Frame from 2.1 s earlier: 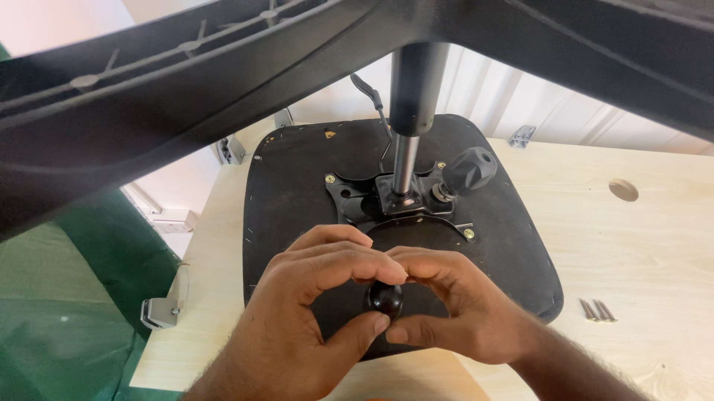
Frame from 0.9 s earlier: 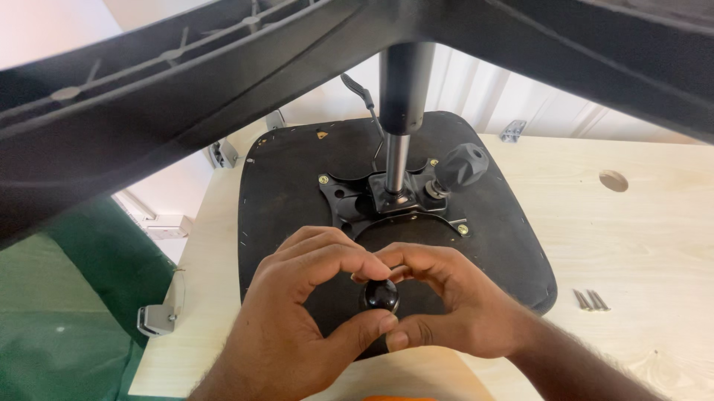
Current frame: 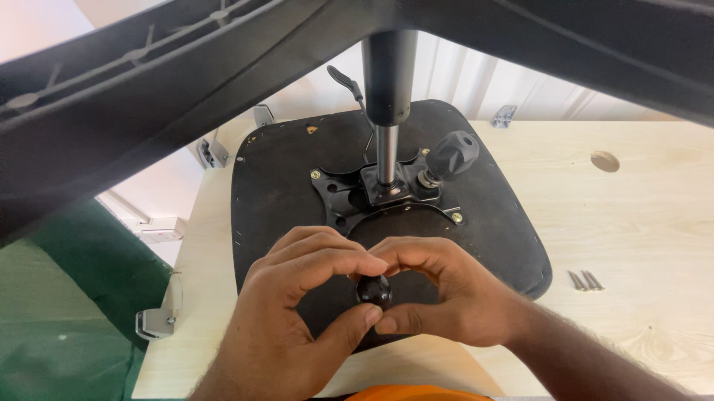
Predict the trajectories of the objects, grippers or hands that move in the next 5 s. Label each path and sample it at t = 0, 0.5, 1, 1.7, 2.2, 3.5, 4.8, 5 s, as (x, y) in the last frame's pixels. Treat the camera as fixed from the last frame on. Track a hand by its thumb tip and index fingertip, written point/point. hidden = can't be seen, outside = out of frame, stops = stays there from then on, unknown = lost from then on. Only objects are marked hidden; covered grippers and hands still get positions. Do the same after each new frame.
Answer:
left hand: (376, 316)/(383, 268) (391, 321)/(378, 271) (365, 308)/(382, 265) (385, 317)/(376, 270) (370, 314)/(381, 265) (394, 328)/(375, 270) (393, 315)/(375, 268) (387, 311)/(375, 268)

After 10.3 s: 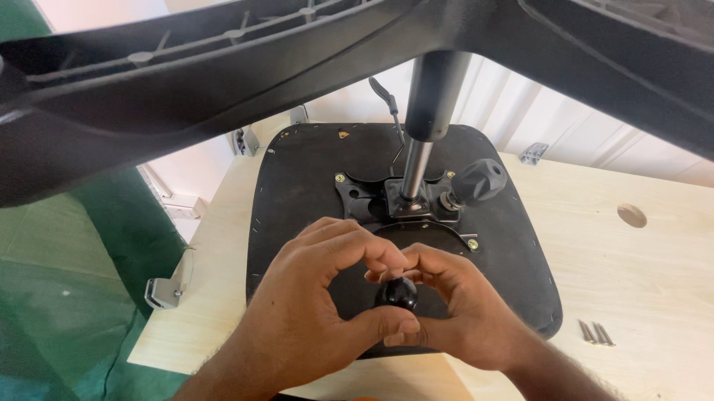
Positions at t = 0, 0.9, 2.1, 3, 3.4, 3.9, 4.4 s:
black-handled screwdriver: (398, 295) (394, 282) (393, 290) (392, 290) (391, 289) (393, 292) (389, 280)
left hand: (420, 328)/(396, 274) (399, 301)/(403, 258) (389, 307)/(402, 274) (396, 314)/(395, 271) (387, 312)/(401, 271) (415, 330)/(392, 273) (391, 300)/(396, 261)
right hand: (387, 336)/(375, 274) (392, 320)/(382, 275) (395, 326)/(377, 285) (394, 331)/(377, 269) (397, 324)/(379, 280) (390, 327)/(385, 276) (396, 320)/(375, 255)

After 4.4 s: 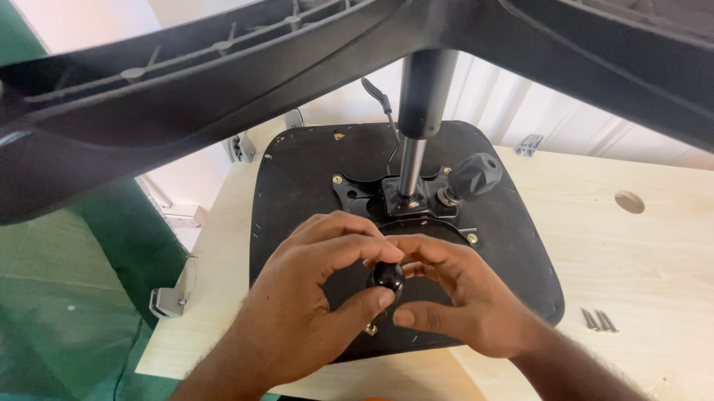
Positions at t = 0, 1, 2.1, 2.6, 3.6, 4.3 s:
left hand: (389, 298)/(393, 260) (413, 312)/(394, 271) (379, 288)/(395, 263) (395, 302)/(392, 264) (402, 325)/(390, 269) (370, 302)/(394, 271)
right hand: (395, 318)/(373, 255) (381, 333)/(389, 273) (397, 314)/(384, 279) (400, 325)/(378, 259) (386, 330)/(378, 275) (385, 318)/(366, 282)

